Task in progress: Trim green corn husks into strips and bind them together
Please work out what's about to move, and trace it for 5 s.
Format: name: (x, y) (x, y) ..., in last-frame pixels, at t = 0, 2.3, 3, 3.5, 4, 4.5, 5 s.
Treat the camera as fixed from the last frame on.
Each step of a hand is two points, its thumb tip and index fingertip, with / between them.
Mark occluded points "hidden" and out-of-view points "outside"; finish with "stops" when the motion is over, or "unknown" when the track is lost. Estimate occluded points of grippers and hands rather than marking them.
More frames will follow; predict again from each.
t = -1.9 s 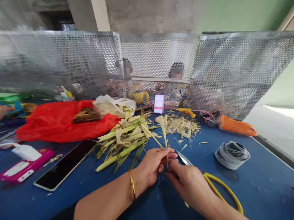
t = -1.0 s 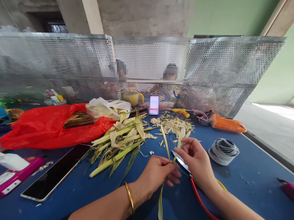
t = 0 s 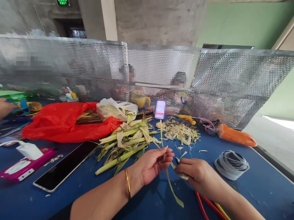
bound corn husk strips: (165, 156) (168, 161) (165, 156) (171, 165) (161, 154) (162, 155) (164, 157)
right hand: (181, 170)/(179, 180) (203, 204)/(201, 219) (180, 155)/(181, 162) (176, 165)/(175, 170) (167, 172)/(167, 181) (168, 168)/(165, 171) (164, 184)/(157, 178)

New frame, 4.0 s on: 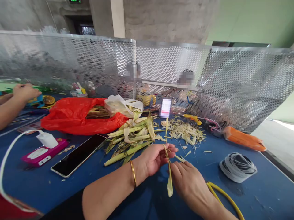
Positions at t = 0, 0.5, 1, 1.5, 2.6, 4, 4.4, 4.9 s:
bound corn husk strips: (166, 152) (168, 153) (169, 154) (175, 154) (173, 150) (179, 159) stops
left hand: (169, 144)/(173, 146) (170, 145)/(173, 145) (173, 148)/(176, 150) (180, 151)/(182, 154) (177, 150)/(177, 150) (186, 160)/(181, 168) (182, 162)/(182, 167) (185, 160)/(185, 159)
right hand: (172, 169)/(172, 177) (173, 165)/(170, 167) (169, 179)/(162, 174) (184, 150)/(185, 157) (178, 165)/(170, 161) (183, 156)/(181, 155) (179, 155)/(182, 164) (181, 152)/(182, 160)

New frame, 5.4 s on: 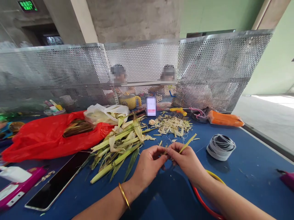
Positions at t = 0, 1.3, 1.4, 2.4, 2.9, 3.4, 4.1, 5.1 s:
bound corn husk strips: (166, 153) (162, 152) (162, 152) (165, 158) (170, 163) (175, 173) (162, 155) (159, 156)
left hand: (172, 155)/(170, 153) (164, 152)/(160, 149) (164, 153)/(160, 150) (169, 163)/(170, 161) (172, 169)/(174, 170) (179, 180)/(181, 182) (167, 154)/(168, 159) (163, 149)/(165, 150)
right hand: (165, 147)/(169, 156) (168, 150)/(172, 157) (168, 151)/(172, 158) (165, 152)/(166, 158) (167, 154)/(170, 158) (172, 141)/(176, 147) (169, 152)/(174, 161) (159, 180)/(160, 182)

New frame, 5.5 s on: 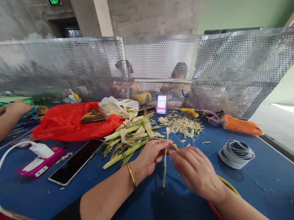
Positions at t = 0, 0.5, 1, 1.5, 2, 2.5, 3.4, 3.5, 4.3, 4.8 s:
bound corn husk strips: (167, 149) (167, 146) (175, 154) (176, 157) (178, 165) (170, 153) (168, 146) (169, 145) (176, 153) (170, 149)
left hand: (171, 143)/(174, 143) (171, 142)/(171, 148) (182, 149)/(182, 159) (181, 150)/(184, 163) (186, 167)/(188, 175) (176, 148)/(176, 147) (165, 138)/(173, 143) (167, 139)/(174, 144) (182, 153)/(181, 159) (174, 147)/(173, 153)
right hand: (175, 164)/(168, 155) (179, 151)/(185, 162) (180, 146)/(180, 154) (183, 142)/(189, 154) (174, 154)/(179, 160) (172, 166)/(167, 164) (180, 151)/(176, 145) (177, 151)/(176, 152) (178, 145)/(180, 155) (173, 150)/(175, 160)

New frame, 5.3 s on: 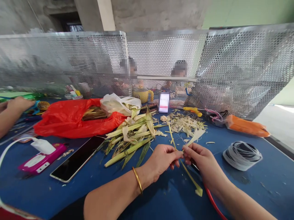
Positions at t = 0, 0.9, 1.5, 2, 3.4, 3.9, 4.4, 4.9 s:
bound corn husk strips: (179, 154) (175, 152) (173, 151) (171, 153) (177, 150) (179, 152) (173, 148) (176, 150)
left hand: (183, 152)/(182, 160) (177, 145)/(180, 155) (179, 145)/(180, 149) (182, 147)/(180, 149) (183, 153)/(179, 152) (187, 158)/(184, 156) (177, 146)/(175, 146) (179, 148)/(178, 148)
right hand: (182, 145)/(184, 154) (182, 160)/(181, 165) (180, 158)/(177, 161) (174, 165)/(168, 162) (186, 150)/(182, 155) (183, 149)/(186, 157) (184, 155)/(181, 159) (189, 143)/(184, 144)

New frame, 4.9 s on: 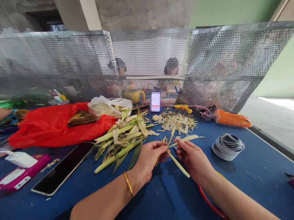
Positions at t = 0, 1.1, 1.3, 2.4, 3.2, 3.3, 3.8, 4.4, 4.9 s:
bound corn husk strips: (167, 148) (168, 149) (168, 149) (173, 156) (177, 159) (176, 160) (181, 173) (170, 152) (173, 154)
left hand: (169, 146)/(169, 146) (169, 151)/(165, 148) (170, 150)/(165, 148) (171, 161)/(168, 159) (175, 166)/(178, 172) (177, 163)/(178, 171) (181, 175)/(184, 186) (177, 152)/(176, 160) (177, 155)/(179, 162)
right hand: (178, 140)/(174, 141) (170, 148)/(178, 164) (170, 148)/(179, 164) (171, 149)/(178, 158) (174, 143)/(181, 154) (173, 146)/(179, 154) (174, 145)/(178, 153) (187, 131)/(188, 133) (177, 139)/(180, 148)

